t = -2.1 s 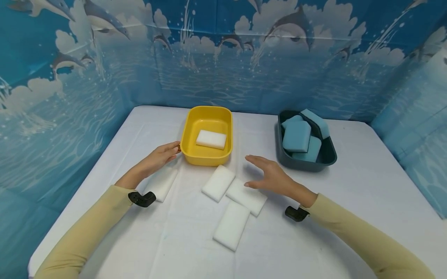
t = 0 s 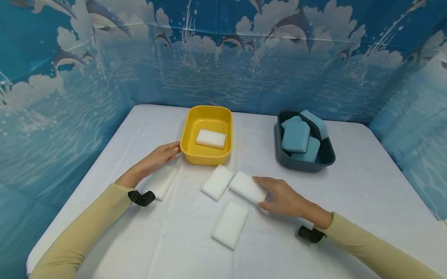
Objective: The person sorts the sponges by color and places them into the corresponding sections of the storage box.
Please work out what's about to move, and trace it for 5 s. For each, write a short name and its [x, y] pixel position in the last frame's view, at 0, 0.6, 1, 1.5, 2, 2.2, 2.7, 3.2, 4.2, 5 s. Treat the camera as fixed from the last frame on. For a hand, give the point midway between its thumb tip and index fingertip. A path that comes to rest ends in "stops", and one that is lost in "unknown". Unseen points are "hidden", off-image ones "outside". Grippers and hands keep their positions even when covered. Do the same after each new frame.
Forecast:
white rectangular sponge: [248, 188] [248, 179] [244, 170] [237, 164] [227, 154] [224, 152] [220, 140] [214, 130] [211, 138] [211, 138]
right hand: [263, 190] [261, 181] [257, 173] [250, 167] [240, 156] [236, 154] [232, 143] [225, 134] [229, 138] [242, 162]

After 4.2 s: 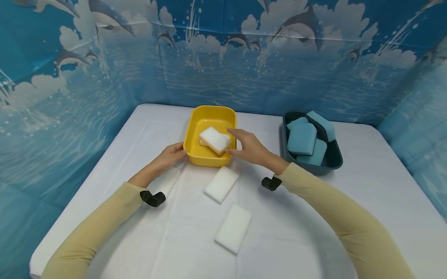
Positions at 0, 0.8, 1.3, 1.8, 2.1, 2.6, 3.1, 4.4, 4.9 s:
white rectangular sponge: [234, 229] [234, 229] [234, 229] [234, 229] [234, 229] [234, 228] hidden [231, 150] [227, 141]
right hand: [233, 139] [246, 165] [244, 205] [244, 219] stops

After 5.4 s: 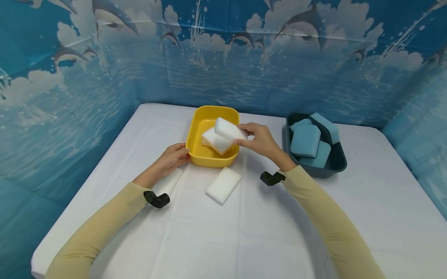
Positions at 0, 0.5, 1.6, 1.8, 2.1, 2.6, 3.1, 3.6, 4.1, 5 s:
white rectangular sponge: [230, 130] [225, 124] [221, 125] stops
right hand: [242, 134] [236, 128] [233, 118] [235, 118] [236, 124] [239, 128] [242, 135] [244, 145] [238, 178] [228, 189]

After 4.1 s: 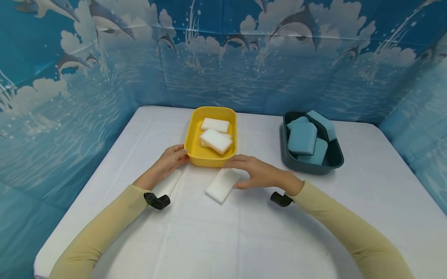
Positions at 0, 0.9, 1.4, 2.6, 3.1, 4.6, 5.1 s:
white rectangular sponge: [222, 185] [221, 188] [222, 193] [220, 176] [216, 166] [213, 134] [211, 131]
right hand: [235, 177] [226, 189] [226, 194] [225, 177] [221, 167] [216, 134] [213, 131]

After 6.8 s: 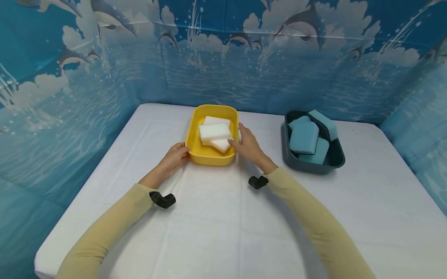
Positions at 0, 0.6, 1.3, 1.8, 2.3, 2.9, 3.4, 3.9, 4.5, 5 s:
white rectangular sponge: [171, 183] [171, 183] [171, 183] [171, 183] [171, 183] [171, 183] [172, 182] [171, 181] [174, 182] [180, 180]
right hand: [241, 130] [241, 138] [241, 142] unknown

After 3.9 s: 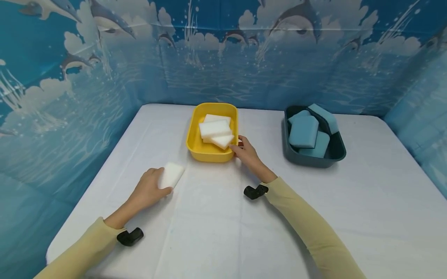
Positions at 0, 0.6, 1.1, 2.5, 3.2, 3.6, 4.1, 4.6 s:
white rectangular sponge: [170, 177] [173, 178] [179, 176] [199, 145] [208, 134] stops
left hand: [173, 178] [177, 177] [182, 176] [204, 144] [212, 135] [212, 134] [214, 134] [218, 144]
right hand: [240, 140] [240, 140] [240, 140] [241, 141] [241, 141] [240, 141] [242, 140] [254, 146]

